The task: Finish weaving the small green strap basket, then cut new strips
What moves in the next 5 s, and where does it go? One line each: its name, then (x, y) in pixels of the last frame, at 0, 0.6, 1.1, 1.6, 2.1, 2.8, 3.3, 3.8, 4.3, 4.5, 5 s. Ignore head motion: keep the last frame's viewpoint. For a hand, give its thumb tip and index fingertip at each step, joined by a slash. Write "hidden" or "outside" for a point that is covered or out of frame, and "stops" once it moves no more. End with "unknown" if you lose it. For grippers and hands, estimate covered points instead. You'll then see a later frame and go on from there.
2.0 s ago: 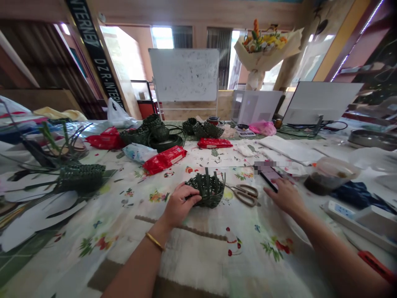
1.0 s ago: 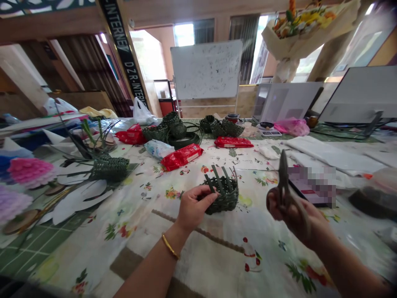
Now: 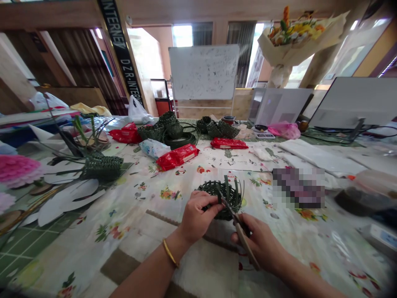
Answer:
small green woven strap basket: (220, 199) (214, 199) (208, 215) (218, 214) (219, 190) (212, 193) (219, 194) (220, 197) (221, 206) stops
scissors with beige handles: (239, 223) (249, 223) (274, 227) (290, 230) (266, 194) stops
left hand: (222, 204)/(222, 203) (213, 198)/(217, 195) (223, 203)/(222, 202) (231, 206)/(231, 204) (218, 189)/(215, 187) (186, 171)/(197, 173) (200, 181)/(204, 179) (206, 186)/(208, 175) (219, 199)/(214, 179) (222, 201)/(215, 179) (223, 200)/(221, 180)
right hand: (231, 233)/(238, 233) (242, 232)/(248, 236) (280, 236)/(275, 245) (292, 242)/(297, 247) (267, 200)/(270, 202) (240, 210)/(236, 204) (252, 200)/(248, 197) (251, 201)/(248, 197) (242, 204)/(239, 207) (238, 205)/(239, 211) (232, 207)/(242, 217)

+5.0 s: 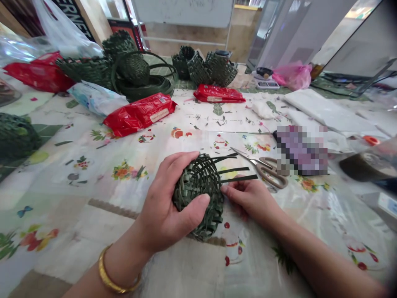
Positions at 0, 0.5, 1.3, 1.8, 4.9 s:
small green woven strap basket: (200, 195) (199, 196) (200, 195) (201, 195) (203, 219)
left hand: (205, 194)/(203, 155) (205, 195)/(203, 158) (207, 197)/(208, 159) (206, 196)/(208, 160) (231, 236)/(230, 175)

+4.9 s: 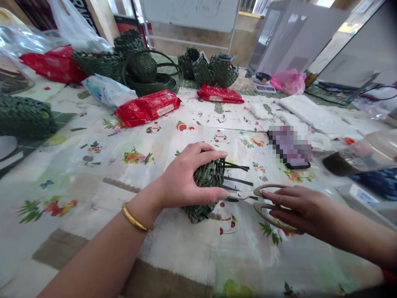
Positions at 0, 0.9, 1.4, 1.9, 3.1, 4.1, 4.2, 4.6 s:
small green woven strap basket: (205, 187) (206, 185) (207, 184) (208, 184) (209, 186) (200, 181) (199, 181) (197, 180)
scissors with beige handles: hidden (251, 196) (248, 191) (251, 187) (260, 179) (256, 173) stops
left hand: (226, 197)/(227, 155) (228, 194)/(227, 155) (225, 186)/(224, 152) (225, 179)/(222, 149) (223, 177)/(221, 149) (203, 160)/(203, 141) (204, 162)/(204, 142) (202, 164)/(203, 142)

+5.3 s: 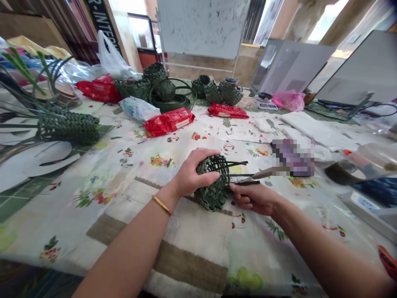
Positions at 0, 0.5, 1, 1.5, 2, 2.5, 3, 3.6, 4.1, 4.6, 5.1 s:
left hand: (218, 175)/(222, 155) (218, 178)/(223, 156) (213, 175)/(220, 155) (216, 176)/(220, 153) (218, 175)/(221, 153) (219, 179)/(223, 154) (220, 178)/(226, 153) (209, 172)/(215, 149) (209, 175)/(215, 150) (206, 175)/(213, 148) (204, 170)/(211, 149)
right hand: (229, 187)/(238, 192) (226, 192)/(232, 197) (228, 190)/(230, 193) (228, 189)/(230, 192) (234, 192)/(227, 190) (234, 191)/(229, 190) (233, 193)/(227, 195) (227, 183)/(231, 192) (220, 182)/(226, 191) (227, 182)/(234, 197) (225, 178)/(233, 191)

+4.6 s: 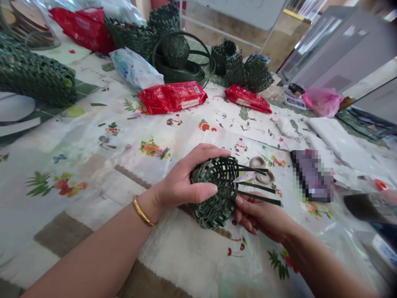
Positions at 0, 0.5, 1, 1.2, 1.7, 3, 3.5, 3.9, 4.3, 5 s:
small green woven strap basket: (214, 191) (212, 188) (215, 193) (216, 193) (215, 190) (217, 183) (224, 170) (221, 175) (225, 179) (237, 165)
left hand: (215, 197)/(232, 155) (214, 191)/(229, 155) (214, 192)/(230, 157) (217, 195)/(233, 160) (218, 194)/(233, 158) (205, 171)/(216, 144) (202, 140)/(199, 136) (204, 147)/(201, 140) (199, 136)/(202, 134) (223, 177)/(225, 179)
right hand: (234, 197)/(239, 217) (234, 193)/(240, 211) (237, 196)/(235, 221) (234, 196)/(236, 221) (228, 193)/(237, 216) (253, 192)/(235, 202) (279, 180)/(266, 176) (257, 182)/(258, 163) (259, 201)/(265, 178) (274, 191)/(278, 179)

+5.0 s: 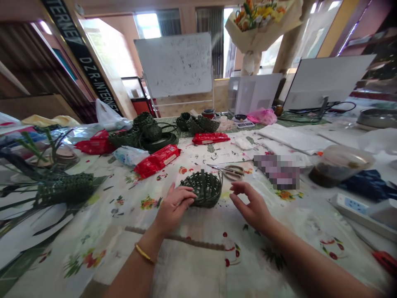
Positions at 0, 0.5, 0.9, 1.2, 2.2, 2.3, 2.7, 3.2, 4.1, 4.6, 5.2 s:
small green woven strap basket: (202, 189) (211, 204) (212, 206) (215, 197) (208, 200) (208, 201) (212, 209) (214, 218) (218, 225) (219, 225) (219, 215)
left hand: (194, 200)/(197, 201) (198, 201)/(199, 196) (197, 203)/(201, 206) (177, 190)/(192, 180) (179, 184)/(191, 183) (180, 185)/(191, 182) (190, 190)/(196, 187) (200, 198)/(201, 190) (203, 205)/(205, 196) (204, 209)/(202, 198) (184, 190)/(191, 180)
right hand: (232, 195)/(232, 185) (223, 217)/(225, 183) (226, 219)/(226, 184) (227, 229)/(239, 188) (245, 182)/(226, 179) (243, 183)/(225, 179) (226, 192)/(222, 185) (228, 215)/(214, 191) (230, 211)/(216, 194) (231, 209)/(219, 193) (243, 176)/(234, 176)

